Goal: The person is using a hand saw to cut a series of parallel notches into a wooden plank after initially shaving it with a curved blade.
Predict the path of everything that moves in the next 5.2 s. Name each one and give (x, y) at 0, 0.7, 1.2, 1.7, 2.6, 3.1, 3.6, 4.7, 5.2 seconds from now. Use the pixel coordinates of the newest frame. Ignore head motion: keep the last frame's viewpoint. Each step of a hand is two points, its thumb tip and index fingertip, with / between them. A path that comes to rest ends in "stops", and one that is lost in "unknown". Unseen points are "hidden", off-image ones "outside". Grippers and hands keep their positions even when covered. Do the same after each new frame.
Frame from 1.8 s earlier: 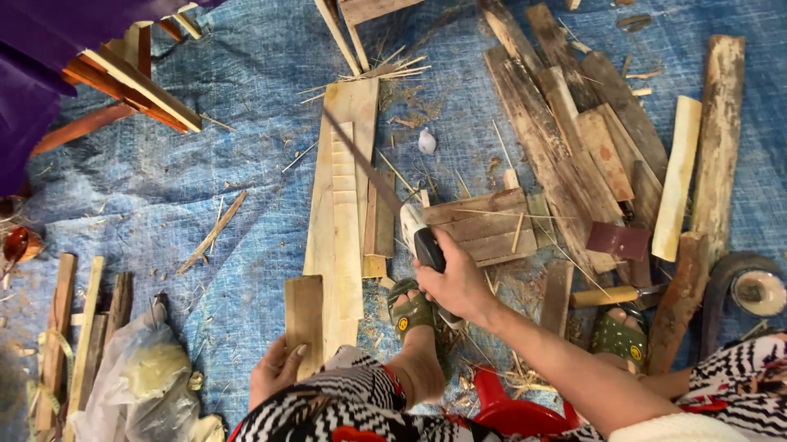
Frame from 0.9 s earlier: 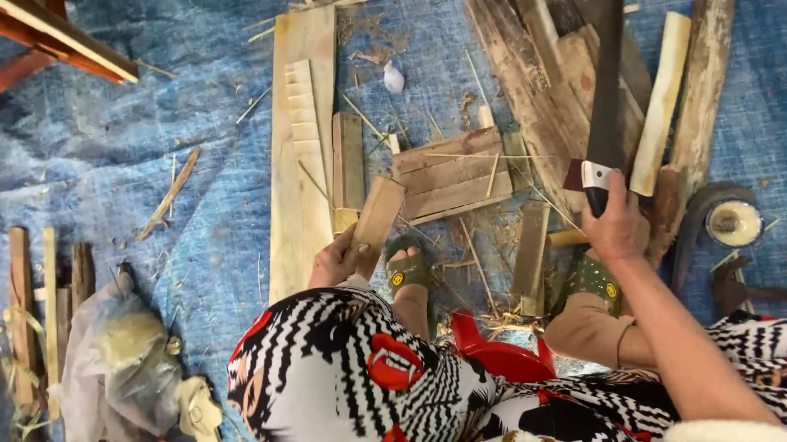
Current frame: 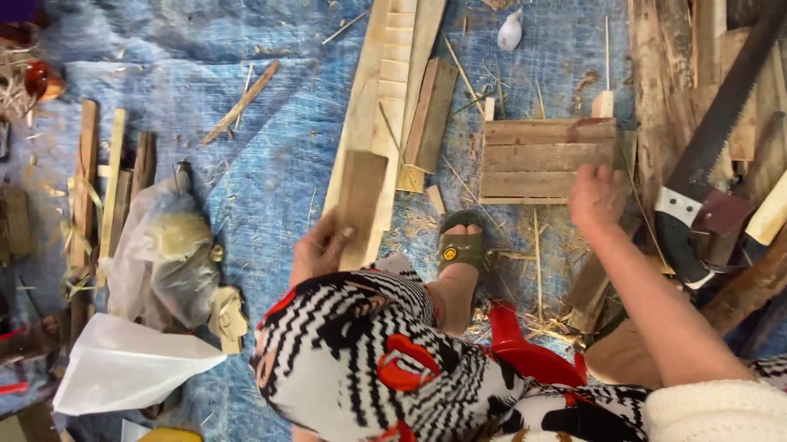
brown wooden plank with cross ribs: (353, 239) (359, 147) (374, 113) (382, 97) (395, 87) (414, 84) (410, 94) (412, 112) (402, 105)
left hand: (354, 230)/(340, 209) (343, 155)/(359, 90) (345, 126)/(359, 56) (343, 111)/(334, 101) (369, 92)/(393, 28) (387, 81)/(402, 20) (385, 95)/(412, 46) (373, 123)/(398, 83) (368, 110)/(397, 77)
right hand: (576, 180)/(588, 176) (420, 206)/(426, 190) (467, 236)/(495, 207) (527, 237)/(528, 242) (596, 210)/(598, 190) (549, 249)/(546, 244) (618, 212)/(628, 212) (612, 80)/(622, 86) (557, 96)/(554, 103)

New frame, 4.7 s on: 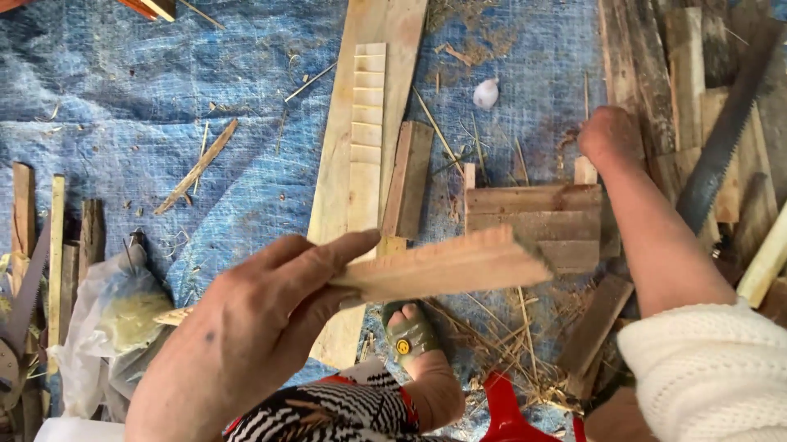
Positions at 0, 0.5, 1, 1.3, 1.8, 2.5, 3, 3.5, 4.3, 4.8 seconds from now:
brown wooden plank with cross ribs: (387, 276) (376, 261) (382, 256) (380, 256) (367, 265) (340, 269) (356, 263) (361, 266) (349, 269) (364, 257)
left hand: (344, 296)/(369, 241) (337, 268)/(367, 221) (342, 267)/(368, 221) (338, 269)/(365, 221) (337, 282)/(359, 231) (322, 301)/(332, 244) (327, 288)/(343, 235) (336, 296)/(347, 240) (319, 292)/(337, 239) (331, 277)/(349, 233)
right hand: (586, 131)/(595, 136) (532, 148)/(530, 154) (483, 171)/(512, 146) (522, 156)/(514, 150) (517, 157)/(513, 151) (506, 300)/(512, 299) (513, 156)/(528, 157) (563, 140)/(566, 144) (465, 169)/(472, 164) (462, 161)/(462, 164)

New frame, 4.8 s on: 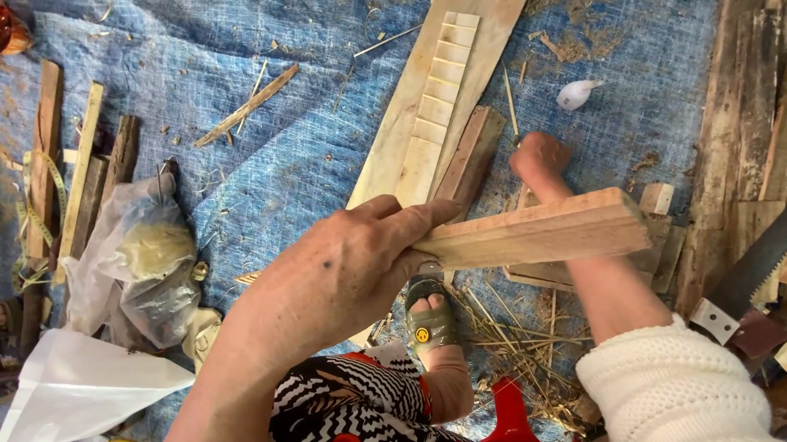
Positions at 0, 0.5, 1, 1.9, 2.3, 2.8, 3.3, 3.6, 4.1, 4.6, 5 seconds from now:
hand saw with black handle: (750, 270) (750, 270) (750, 270) (750, 270) (764, 269) (748, 265) (776, 339) outside (657, 279) (602, 268) (611, 271)
brown wooden plank with cross ribs: (455, 244) (456, 250) (448, 282) (451, 257) (449, 225) (446, 230) (470, 265) (470, 265) (453, 239) (444, 234) (445, 243)
left hand: (422, 258)/(450, 216) (427, 267)/(449, 221) (463, 289)/(481, 250) (539, 251)/(542, 237) (534, 223)/(539, 210) (525, 227)/(538, 218) (440, 254)/(447, 230) (431, 187)/(429, 171) (564, 240)/(562, 218) (572, 230)/(565, 215) (554, 258)/(558, 220)
right hand: (524, 161)/(524, 164) (524, 152)/(521, 153) (521, 278)/(521, 274) (645, 300)/(652, 289) (678, 347)/(688, 345) (669, 341)/(721, 347) (725, 379)/(751, 392) (751, 395)/(762, 391) (605, 371)/(610, 377) (581, 365)/(593, 358) (588, 370)/(605, 360)

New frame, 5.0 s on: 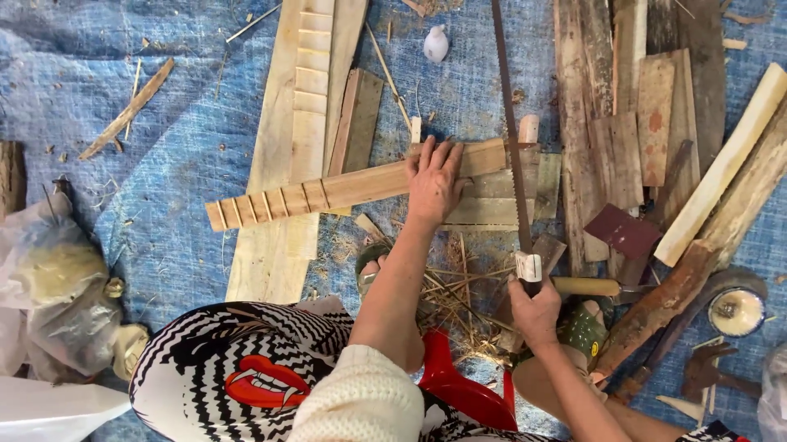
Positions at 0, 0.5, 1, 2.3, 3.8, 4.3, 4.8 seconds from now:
hand saw with black handle: (518, 184) (527, 186) (515, 184) (512, 186) (511, 178) (507, 164) (504, 159)
brown wooden plank with cross ribs: (359, 187) (378, 171) (368, 168) stops
left hand: (465, 182)/(460, 144) (500, 163)/(496, 136) (492, 146)/(488, 135) stops
right hand: (513, 280)/(528, 269) (518, 282)/(536, 268) (516, 277)/(527, 268) (515, 278)/(522, 274) (514, 268)/(520, 270) (511, 253)/(514, 257) (508, 246)/(515, 249)

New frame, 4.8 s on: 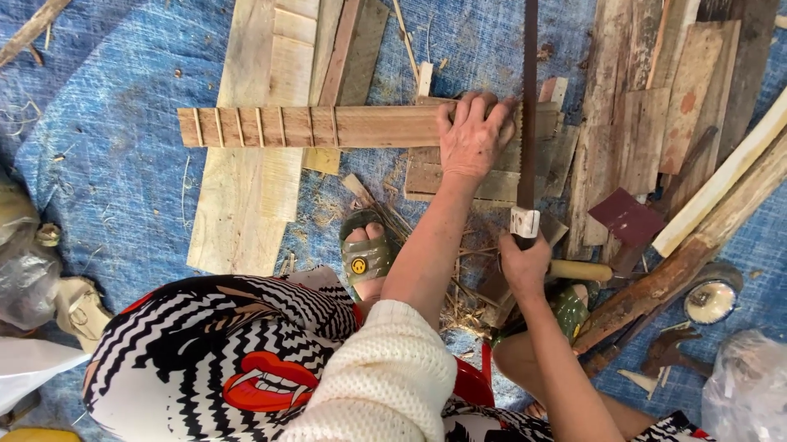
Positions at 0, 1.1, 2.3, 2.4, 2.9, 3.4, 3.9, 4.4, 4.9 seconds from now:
hand saw with black handle: (529, 141) (603, 163) (555, 167) (551, 166) (547, 167) (548, 162) (549, 149) stops
brown wooden plank with cross ribs: (359, 126) (375, 120) (375, 113) (374, 112) (375, 113) (377, 113) (377, 112) (376, 111) (377, 118)
left hand: (511, 115)/(508, 101) (518, 130)/(514, 97) (525, 115)/(525, 100) stops
right hand: (507, 230)/(512, 234) (522, 241)/(527, 244) (533, 251)/(532, 269) (530, 250)/(529, 269) (526, 253)/(528, 274) (524, 246)/(526, 266) (524, 234)/(528, 250) (526, 232)/(529, 245) (523, 223)/(524, 238)

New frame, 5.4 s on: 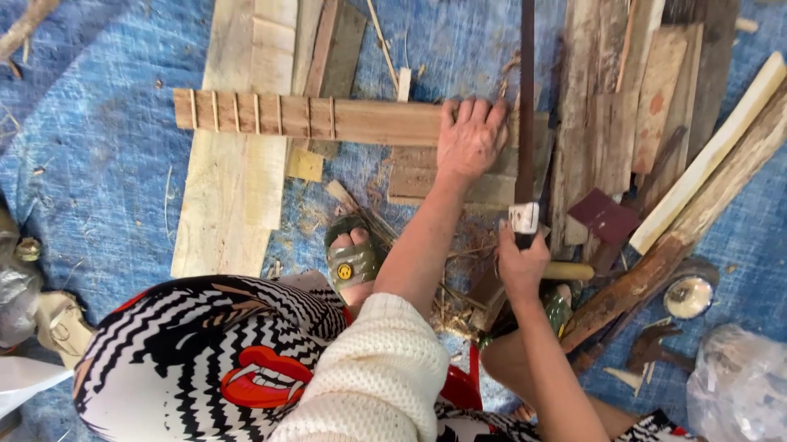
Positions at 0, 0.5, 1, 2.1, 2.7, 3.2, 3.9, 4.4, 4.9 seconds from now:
hand saw with black handle: (526, 135) (558, 137) (565, 143) (532, 139) (518, 134) (512, 142) (513, 144) (513, 147) (518, 153)
brown wooden plank with cross ribs: (359, 120) (368, 117) (368, 116) (364, 104) (363, 115) (357, 119) stops
left hand: (505, 116)/(501, 98) (489, 134)/(495, 100) (479, 130)/(482, 114) (484, 128)/(483, 108) (496, 121)/(491, 91) (490, 112)/(486, 97) stops
right hand: (506, 216)/(509, 227) (527, 222)/(527, 243) (540, 235)/(541, 252) (514, 232)/(518, 243) (499, 225)/(507, 231) (491, 230)/(510, 225) (497, 228)/(508, 227) (496, 230)/(511, 225) (503, 237)/(509, 247)

